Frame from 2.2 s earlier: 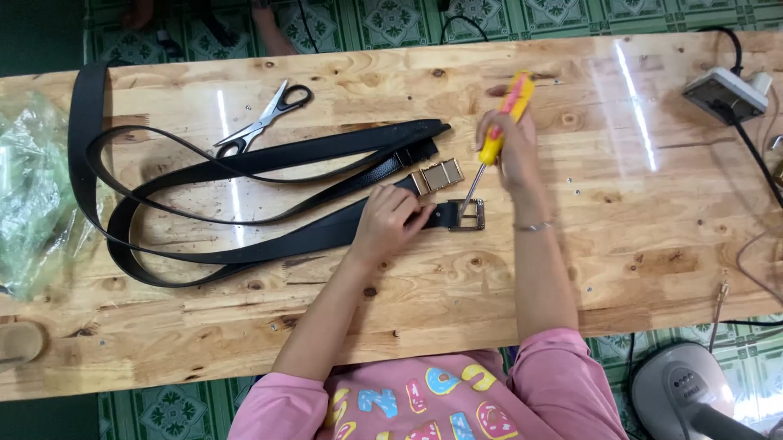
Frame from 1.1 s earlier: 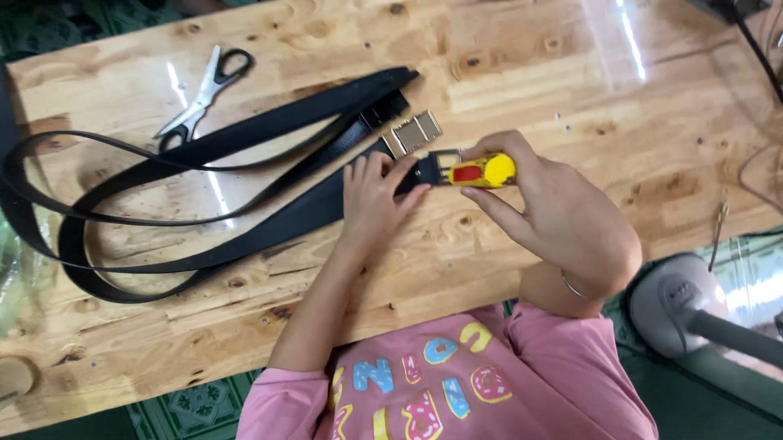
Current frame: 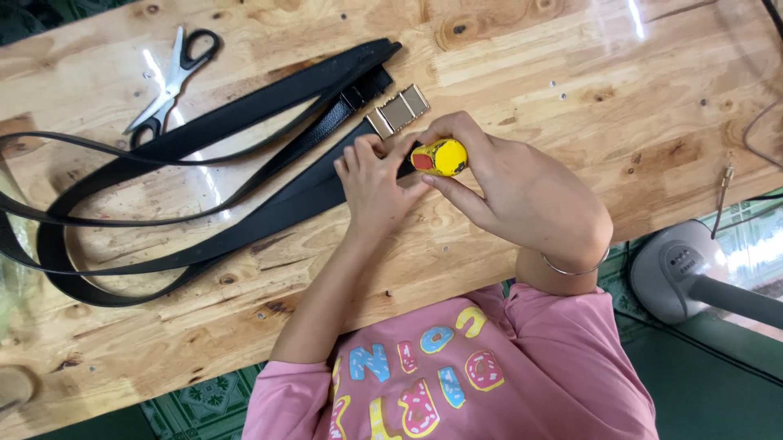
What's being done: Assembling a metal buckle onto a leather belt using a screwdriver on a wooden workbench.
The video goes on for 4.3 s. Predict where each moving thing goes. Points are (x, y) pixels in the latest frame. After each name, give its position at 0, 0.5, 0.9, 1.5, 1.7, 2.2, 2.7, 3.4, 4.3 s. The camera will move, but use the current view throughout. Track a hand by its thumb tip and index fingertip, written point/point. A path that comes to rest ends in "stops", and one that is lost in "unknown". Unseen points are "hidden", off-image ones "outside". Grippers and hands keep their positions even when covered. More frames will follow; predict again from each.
yellow and red screwdriver: (431, 159) (455, 151) (454, 149) (450, 147) (455, 139) (523, 144) (543, 165) (493, 81) (511, 91)
black belt with silver pin buckle: (206, 251) (209, 249) (208, 248) (210, 249) (210, 248) (219, 245) (219, 244) (211, 247) (211, 232)
left hand: (434, 170)/(411, 137) (440, 168)/(423, 130) (442, 168)/(425, 129) (438, 170)/(423, 128) (434, 168)/(424, 152) (433, 171)/(426, 156) (425, 174)/(426, 163) (422, 174)/(427, 152) (416, 145)/(407, 121)
right hand: (427, 179)/(435, 144) (450, 171)/(457, 136) (451, 168)/(459, 133) (441, 168)/(452, 139) (449, 159)/(461, 130) (522, 168)/(541, 119) (544, 191)/(559, 138) (524, 62)/(503, 57) (566, 65)/(552, 63)

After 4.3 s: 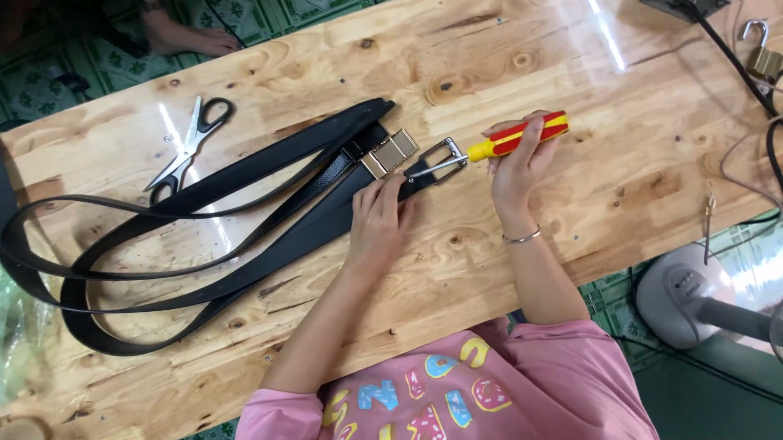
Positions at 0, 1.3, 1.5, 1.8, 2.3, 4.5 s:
yellow and red screwdriver: (495, 144) (477, 171) (444, 152) (433, 158) (443, 169) (424, 184)
left hand: (413, 195)/(404, 174) (410, 197)/(404, 181) (413, 200)/(404, 183) (413, 200)/(405, 182) (400, 213)/(401, 209) outside
right hand: (542, 123)/(530, 120) (469, 157)/(489, 145) (418, 156)/(450, 115) (433, 166)/(430, 106) (431, 175)/(440, 156) (423, 201)/(411, 155)

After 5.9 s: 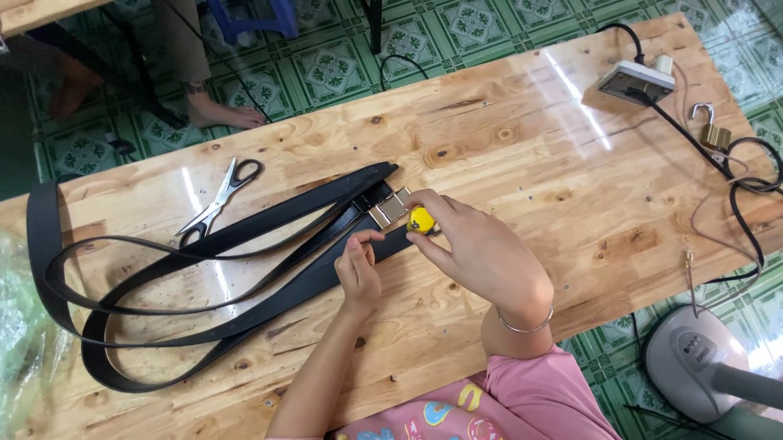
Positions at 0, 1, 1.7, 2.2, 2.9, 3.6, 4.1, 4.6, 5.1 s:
yellow and red screwdriver: (420, 221) (408, 233) (423, 219) (425, 211) (429, 219) (423, 232) (413, 223) (418, 218) (422, 206)
left hand: (349, 243)/(382, 240) (368, 232)/(379, 225) (369, 233)/(380, 226) (361, 233)/(374, 226) stops
right hand: (417, 239)/(409, 208) (407, 249)/(396, 221) (417, 235)/(403, 202) (420, 226)/(407, 196) (427, 236)/(440, 151) (421, 247)/(408, 202) (409, 230)/(391, 206) (414, 221)/(399, 197) (429, 219)/(417, 198)

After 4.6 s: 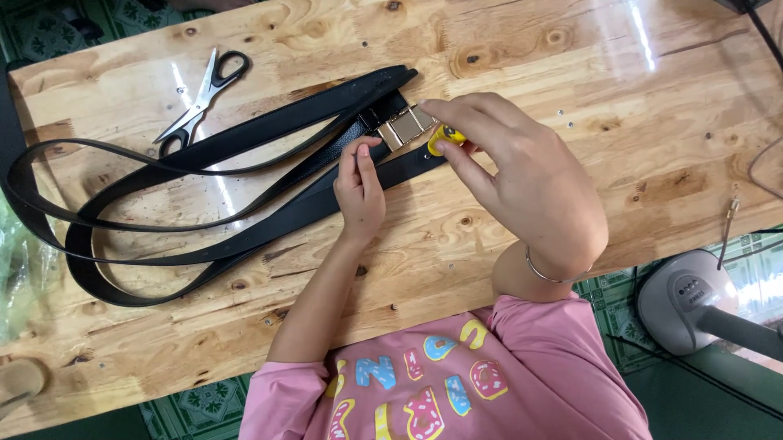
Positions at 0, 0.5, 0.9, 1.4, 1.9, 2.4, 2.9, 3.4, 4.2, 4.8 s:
yellow and red screwdriver: (445, 138) (456, 121) (429, 146) (426, 145) (426, 144) (422, 142) (416, 146) (443, 133) (458, 155) (457, 155)
right hand: (440, 142)/(422, 107) (462, 140)/(449, 109) (433, 158)/(415, 132) (422, 155)/(407, 131) (425, 156)/(407, 131) (425, 154)/(406, 131) (420, 159)/(399, 135) (447, 150)/(435, 115) (458, 161)/(444, 134) (458, 168)/(446, 149)

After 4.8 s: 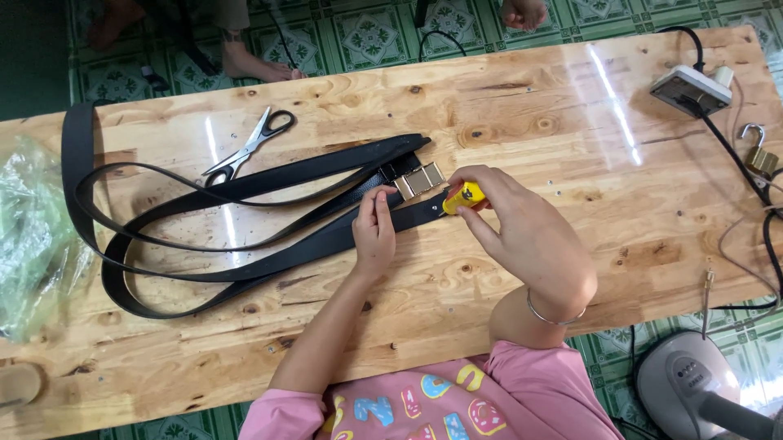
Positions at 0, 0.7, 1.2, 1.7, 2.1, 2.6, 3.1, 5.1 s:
yellow and red screwdriver: (461, 198) (460, 201) (464, 199) (451, 207) (452, 225) (462, 233) (454, 224) (636, 215)
left hand: (380, 198)/(394, 193) (380, 198)/(395, 193) (380, 198)/(394, 195) (376, 198)/(390, 195) (376, 198)/(391, 195) (376, 199)/(391, 195) (377, 200)/(392, 196) outside
right hand: (462, 207)/(453, 193) (455, 212)/(455, 198) (460, 211)/(467, 195) (442, 215)/(449, 204) (450, 234)/(450, 223) (462, 246)/(461, 234) (450, 236)/(450, 221) (763, 248)/outside

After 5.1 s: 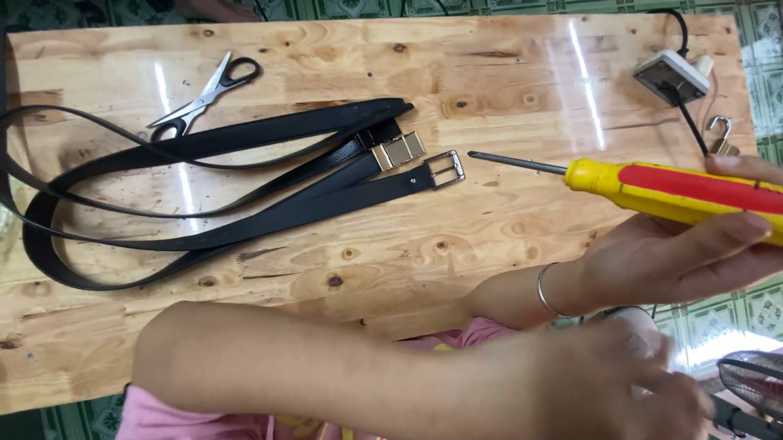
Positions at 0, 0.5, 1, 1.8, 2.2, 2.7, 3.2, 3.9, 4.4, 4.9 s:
yellow and red screwdriver: (636, 186) (656, 180) (666, 179) (466, 164) (442, 153) (427, 201) (446, 227) (475, 160) (538, 183) (610, 210)
glossy black belt with dark buckle: (202, 215) (202, 215) (202, 215) (202, 215) (202, 215) (202, 215) (202, 215) (202, 215) (204, 206) (183, 193)
right hand: (769, 224)/outside (757, 210)/outside (756, 204)/outside (459, 174)/(467, 150) (443, 166)/(447, 140) (432, 222)/(422, 190) (449, 243)/(449, 214) (481, 172)/(482, 148) unknown

